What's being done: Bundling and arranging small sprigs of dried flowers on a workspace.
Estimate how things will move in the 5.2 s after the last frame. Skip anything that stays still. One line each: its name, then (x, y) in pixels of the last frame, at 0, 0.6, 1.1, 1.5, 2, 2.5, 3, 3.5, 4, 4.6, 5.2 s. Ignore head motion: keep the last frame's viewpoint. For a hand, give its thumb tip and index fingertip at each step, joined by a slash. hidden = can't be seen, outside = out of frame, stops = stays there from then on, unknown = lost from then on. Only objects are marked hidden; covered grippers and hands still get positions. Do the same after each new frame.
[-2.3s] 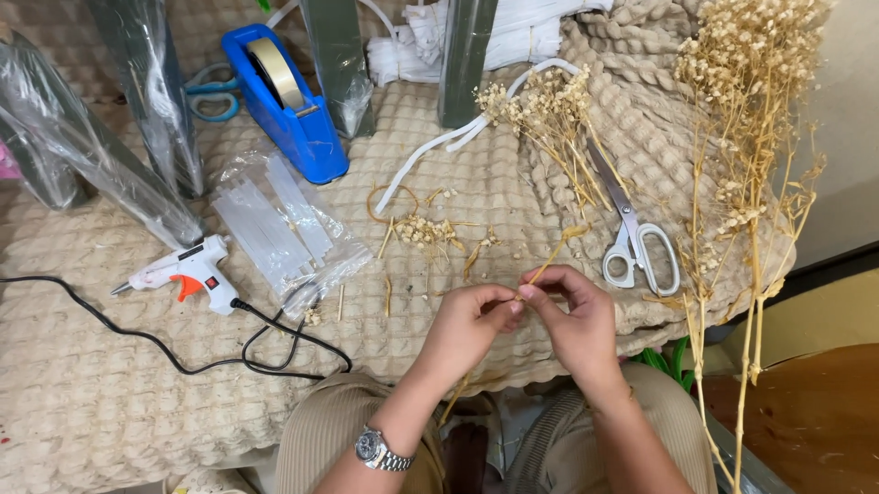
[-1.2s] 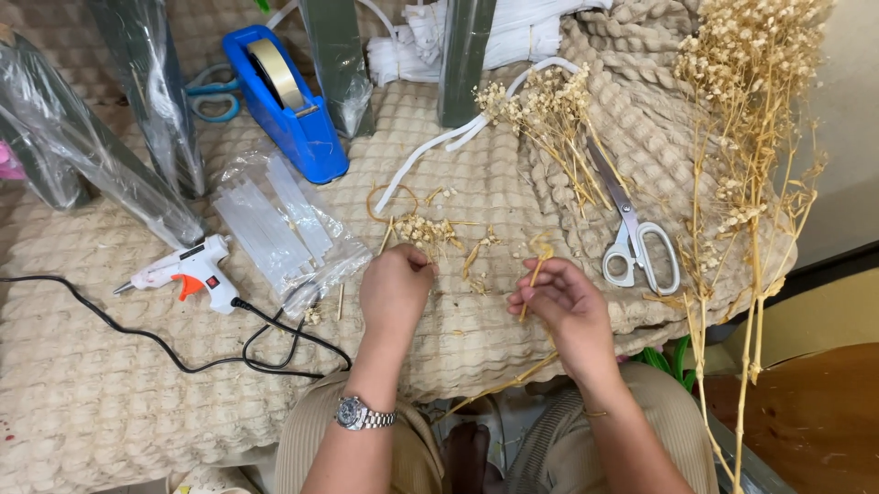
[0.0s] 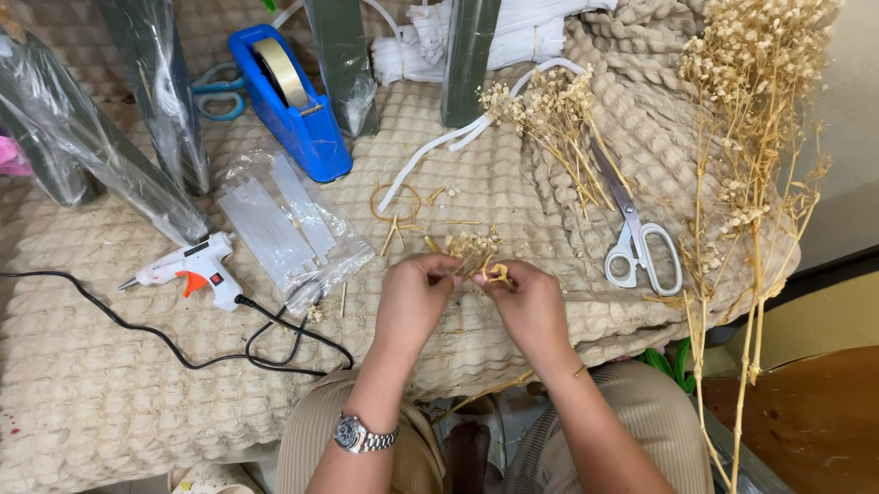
cream dried flower sprig: (463, 247) (487, 245) (510, 228) (528, 215) (543, 209) (554, 200) (638, 188) (633, 198) (490, 228) (478, 232) (468, 239)
short stem with curled leaf: (500, 274) (510, 270) (556, 278) (558, 269) (567, 261) (570, 258) (626, 262) (649, 270) (540, 282) (531, 289) (535, 291)
small tan dried flower sprig: (482, 248) (457, 255) (492, 245) stops
left hand: (451, 285)/(459, 269) (471, 296)/(479, 279) (491, 303)/(490, 292) (472, 269)/(476, 266) (439, 250)/(448, 245) (443, 248)/(446, 241) (422, 235)/(426, 229) (461, 250)/(456, 237) (492, 264)/(485, 250) (494, 267)/(480, 253) (494, 270)/(484, 260)
right hand: (482, 289)/(481, 271) (486, 277)/(488, 268) (532, 262)/(532, 238) (525, 261)/(518, 249) (532, 255)/(528, 246) (555, 242)/(547, 237) (626, 233)/(621, 230) (616, 244)/(614, 238) (502, 278)/(502, 266) (494, 276)/(493, 265) (490, 278)/(492, 266)

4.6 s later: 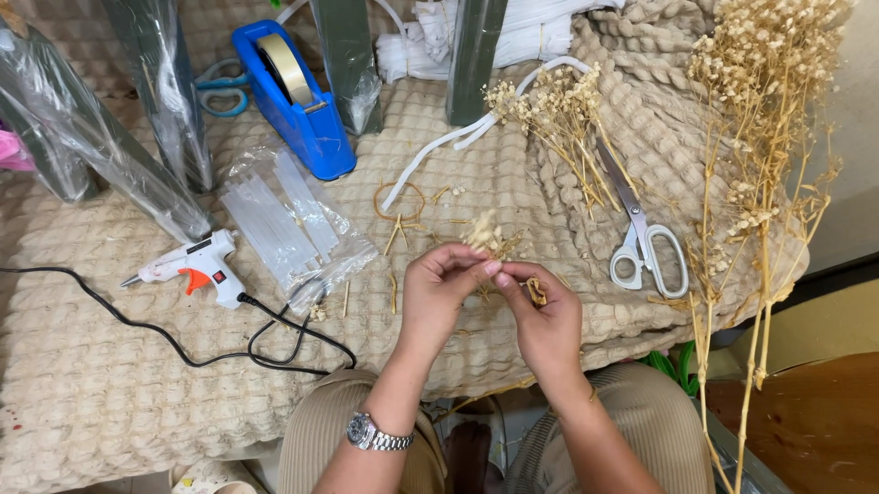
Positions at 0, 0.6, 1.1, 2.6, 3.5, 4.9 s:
cream dried flower sprig: (482, 233) (473, 240) (440, 229) (493, 259) (456, 238) (460, 241)
short stem with curled leaf: (536, 291) (540, 293) (574, 300) (523, 268) (551, 316) hidden
left hand: (498, 269)/(484, 254) (498, 271)/(488, 261) (474, 256)/(471, 253) (513, 305)/(507, 301) (489, 268)/(483, 264) (491, 265)/(483, 258)
right hand: (499, 277)/(497, 266) (494, 279)/(496, 268) (651, 251)/(570, 273) (520, 279)/(521, 281) (567, 268)/(549, 255) (504, 296)/(492, 294)

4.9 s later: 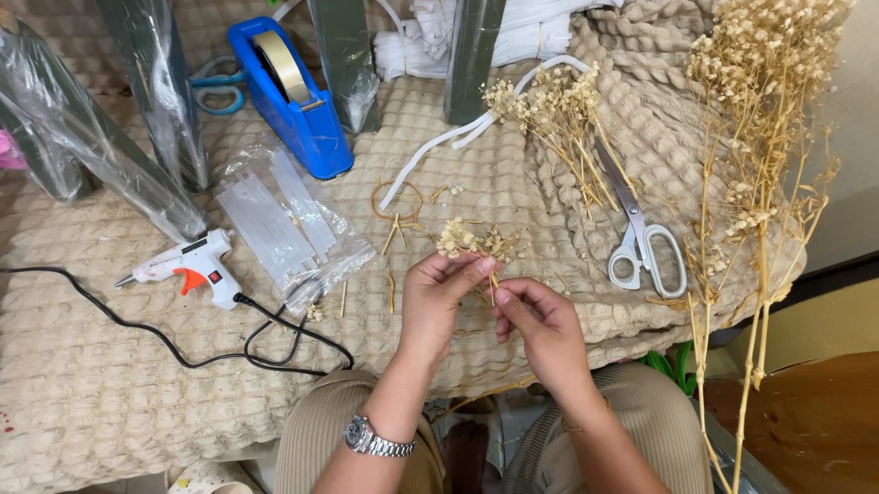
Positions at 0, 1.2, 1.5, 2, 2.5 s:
cream dried flower sprig: (459, 240) (456, 243) (461, 247) (477, 244) (433, 228)
left hand: (490, 264)/(482, 257) (483, 263)/(483, 263) (488, 267)/(484, 266) (510, 273)/(505, 267) (480, 258)/(474, 250)
right hand: (503, 295)/(491, 293) (489, 295)/(501, 276) (502, 285)/(506, 277) (517, 283)/(516, 283) (484, 265)/(482, 264)

